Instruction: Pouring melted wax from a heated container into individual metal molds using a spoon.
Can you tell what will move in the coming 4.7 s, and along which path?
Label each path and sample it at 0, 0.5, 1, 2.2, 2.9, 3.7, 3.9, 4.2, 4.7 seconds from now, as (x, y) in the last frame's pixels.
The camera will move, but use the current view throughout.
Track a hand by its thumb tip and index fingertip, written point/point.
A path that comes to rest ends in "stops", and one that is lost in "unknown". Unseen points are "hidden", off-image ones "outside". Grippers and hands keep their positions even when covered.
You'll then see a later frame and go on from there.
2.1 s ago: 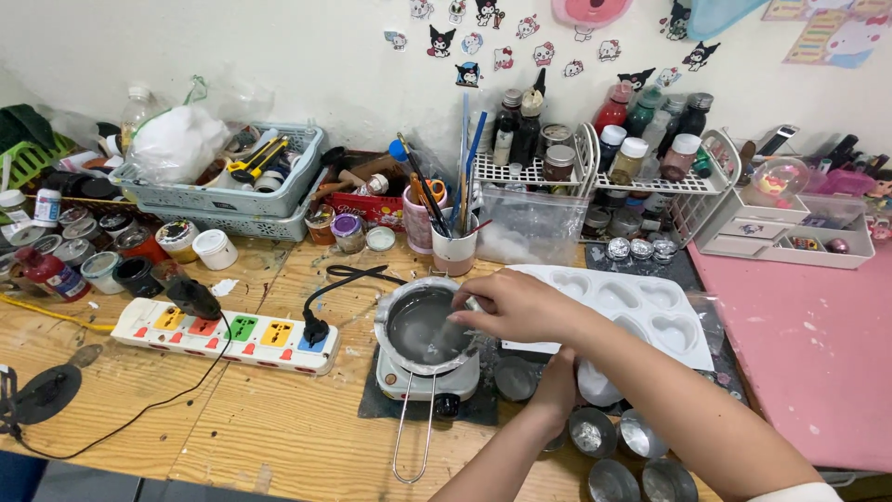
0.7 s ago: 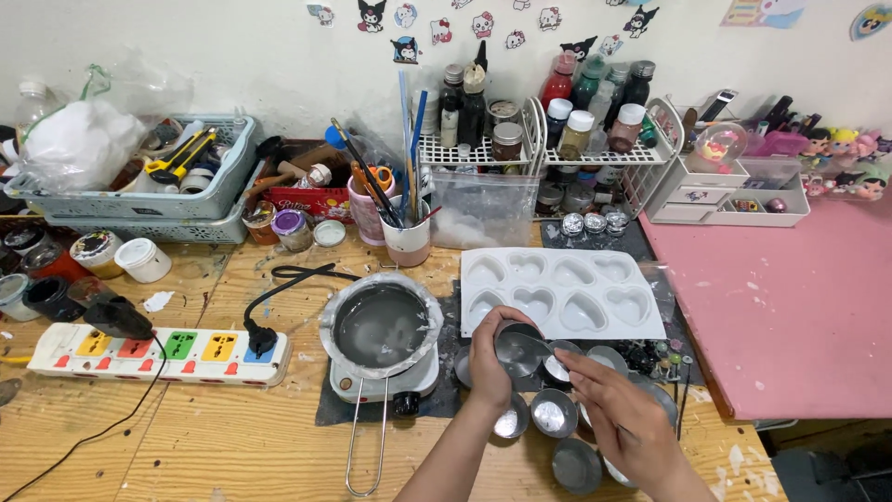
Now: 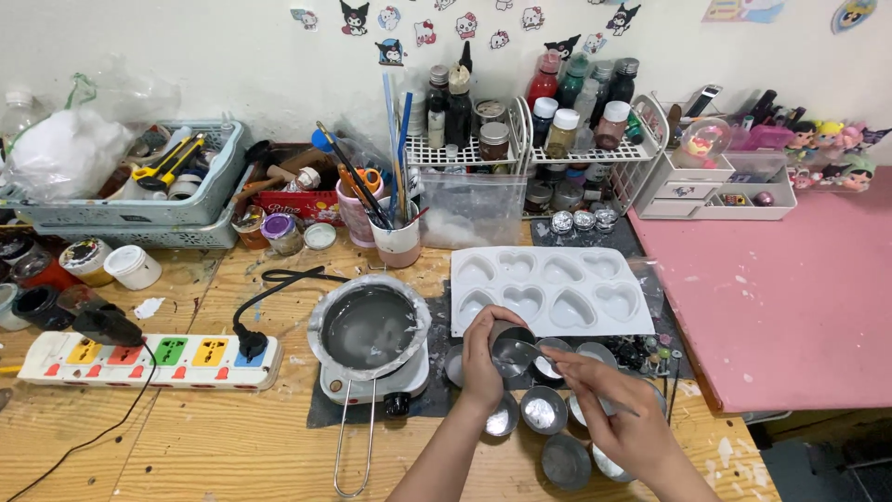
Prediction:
metal spoon: (552, 360) (550, 369) (543, 363) (534, 348) (534, 358) (474, 303) (414, 300) (420, 297) (539, 349)
small round metal mold: (513, 350) (514, 343) (525, 349) (526, 357) (530, 363) (528, 350) (531, 358) (527, 355) (518, 349)
left hand: (484, 313)/(516, 325) (481, 313)/(513, 318) (489, 325)/(518, 323) (510, 323)/(530, 339) (510, 331)/(532, 346) (497, 317)/(518, 326) (505, 322)/(521, 328) (496, 315)/(523, 315) (488, 319)/(519, 329)
right hand: (571, 384)/(562, 369) (603, 383)/(572, 358) (546, 369)/(557, 377) (560, 381)/(555, 370) (558, 391)/(551, 385) (467, 316)/(490, 333) (409, 313)/(445, 298) (423, 314)/(453, 291) (569, 367)/(574, 357)

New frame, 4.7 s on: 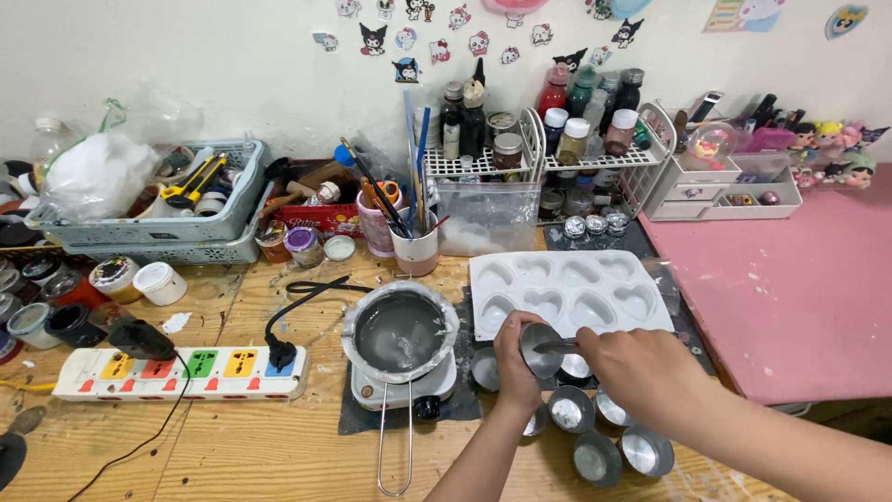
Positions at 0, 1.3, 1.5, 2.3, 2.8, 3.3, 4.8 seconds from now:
metal spoon: (563, 346) (558, 344) (563, 343) (563, 351) (583, 362) (456, 306) (582, 311)
small round metal mold: (541, 347) (551, 353) (557, 352) (554, 349) (539, 334) (548, 350) (569, 342)
left hand: (510, 319)/(541, 328) (535, 325)/(553, 340) (535, 320)/(557, 335) (530, 325)/(553, 327) (509, 313)/(533, 315) (510, 319)/(533, 316) (549, 327)/(543, 324)
right hand: (593, 361)/(597, 352) (592, 383)/(586, 369) (588, 376)/(583, 372) (551, 363)/(567, 389) (563, 356)/(578, 383) (442, 318)/(491, 316) (578, 332)/(572, 324)

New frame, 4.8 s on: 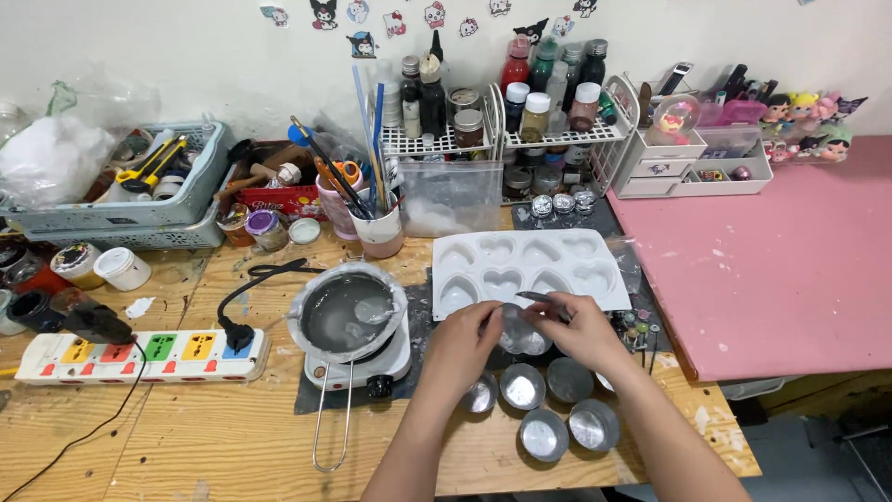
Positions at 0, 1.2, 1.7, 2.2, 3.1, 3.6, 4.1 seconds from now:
metal spoon: (541, 298) (590, 304) (558, 296) (524, 332) (509, 314) (498, 308) (494, 308)
small round metal mold: (521, 330) (492, 347) stops
small round metal mold: hidden (580, 332) (527, 323) (501, 311) (498, 310) (482, 306) (474, 309)
left hand: (500, 315)/(496, 312) (581, 359)/(577, 339) (503, 300)/(535, 318) (474, 289)/(505, 301) (470, 286)/(503, 290) (447, 292)/(483, 285) (440, 289)/(481, 287)
right hand: (536, 319)/(532, 311) (602, 329)/(603, 320) (562, 320)/(556, 303) (545, 337)/(531, 322) (526, 327)/(534, 322) stops

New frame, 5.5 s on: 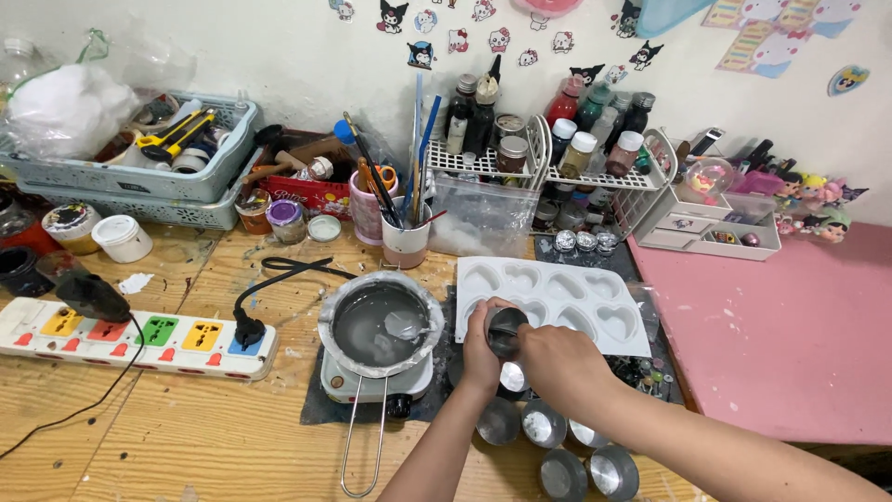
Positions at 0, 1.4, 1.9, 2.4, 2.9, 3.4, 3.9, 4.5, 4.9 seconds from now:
metal spoon: (507, 332) (547, 331) (527, 335) (525, 329) (531, 338) (534, 343) (543, 351) (493, 298) (439, 286)
small round metal mold: (506, 330) (518, 332) (522, 338) (519, 341) (524, 349) (527, 351) (535, 352) (529, 348) (527, 344)
left hand: (480, 303)/(511, 317) (487, 305)/(528, 315) (495, 317)/(524, 320) (494, 321)/(521, 323) (501, 328)/(529, 331) (506, 323)/(534, 333) (517, 332)/(541, 335) (504, 324)/(524, 319) (509, 318)/(522, 309)
right hand: (539, 356)/(537, 348) (563, 333)/(578, 329) (572, 360)/(562, 342) (562, 348)/(558, 339) (561, 360)/(555, 352) (545, 368)/(549, 369) (539, 364)/(554, 378) (488, 302)/(511, 330) (427, 306)/(466, 287)

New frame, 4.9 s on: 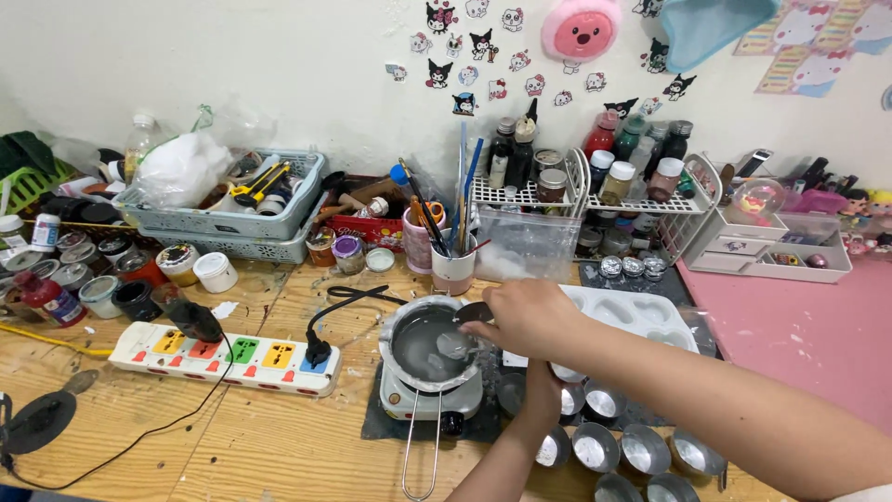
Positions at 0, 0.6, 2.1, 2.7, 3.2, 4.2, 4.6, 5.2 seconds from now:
metal spoon: (477, 312) (481, 322) (570, 355) (573, 357) (574, 372) (582, 379) (576, 372) (604, 372)
left hand: (549, 344)/(562, 335) (554, 345)/(572, 340) (533, 340)/(562, 342) (551, 337)/(577, 352) (569, 351)/(587, 374) (569, 352)/(590, 371) (567, 349)/(586, 370) (541, 341)/(566, 355)
right hand: (467, 331)/(503, 313) (470, 341)/(508, 317) (610, 389)/(604, 374) (604, 390)/(602, 383) (604, 400)/(603, 396) (610, 415)/(607, 411) (605, 407)/(603, 399) (569, 348)/(581, 380)

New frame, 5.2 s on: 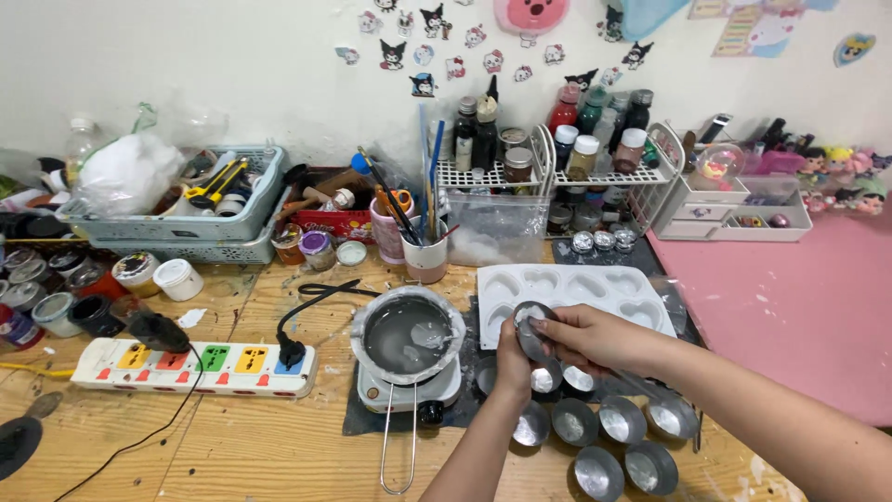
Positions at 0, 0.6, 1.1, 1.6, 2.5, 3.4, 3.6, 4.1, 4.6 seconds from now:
metal spoon: (571, 344) (438, 301) (558, 345) (549, 344) (561, 350) (569, 362) (510, 305) (449, 295) (535, 286)
small round metal mold: (534, 330) (543, 351) (536, 340) (545, 349) (553, 360) (528, 339) (524, 334) (538, 340) (530, 331)
left hand: (513, 319)/(538, 330) (516, 319)/(538, 315) (505, 314)/(542, 321) (517, 318)/(549, 331) (533, 332)/(556, 344) (501, 326)/(528, 321) (498, 318)/(522, 321) (502, 310)/(539, 325) (499, 312)/(537, 319)
right hand: (536, 324)/(550, 354) (437, 315)/(461, 297) (575, 352)/(586, 348) (594, 365)/(590, 356) (593, 378)/(586, 372) (537, 351)/(560, 377) (504, 312)/(523, 338) (440, 312)/(471, 289) (545, 299)/(543, 292)

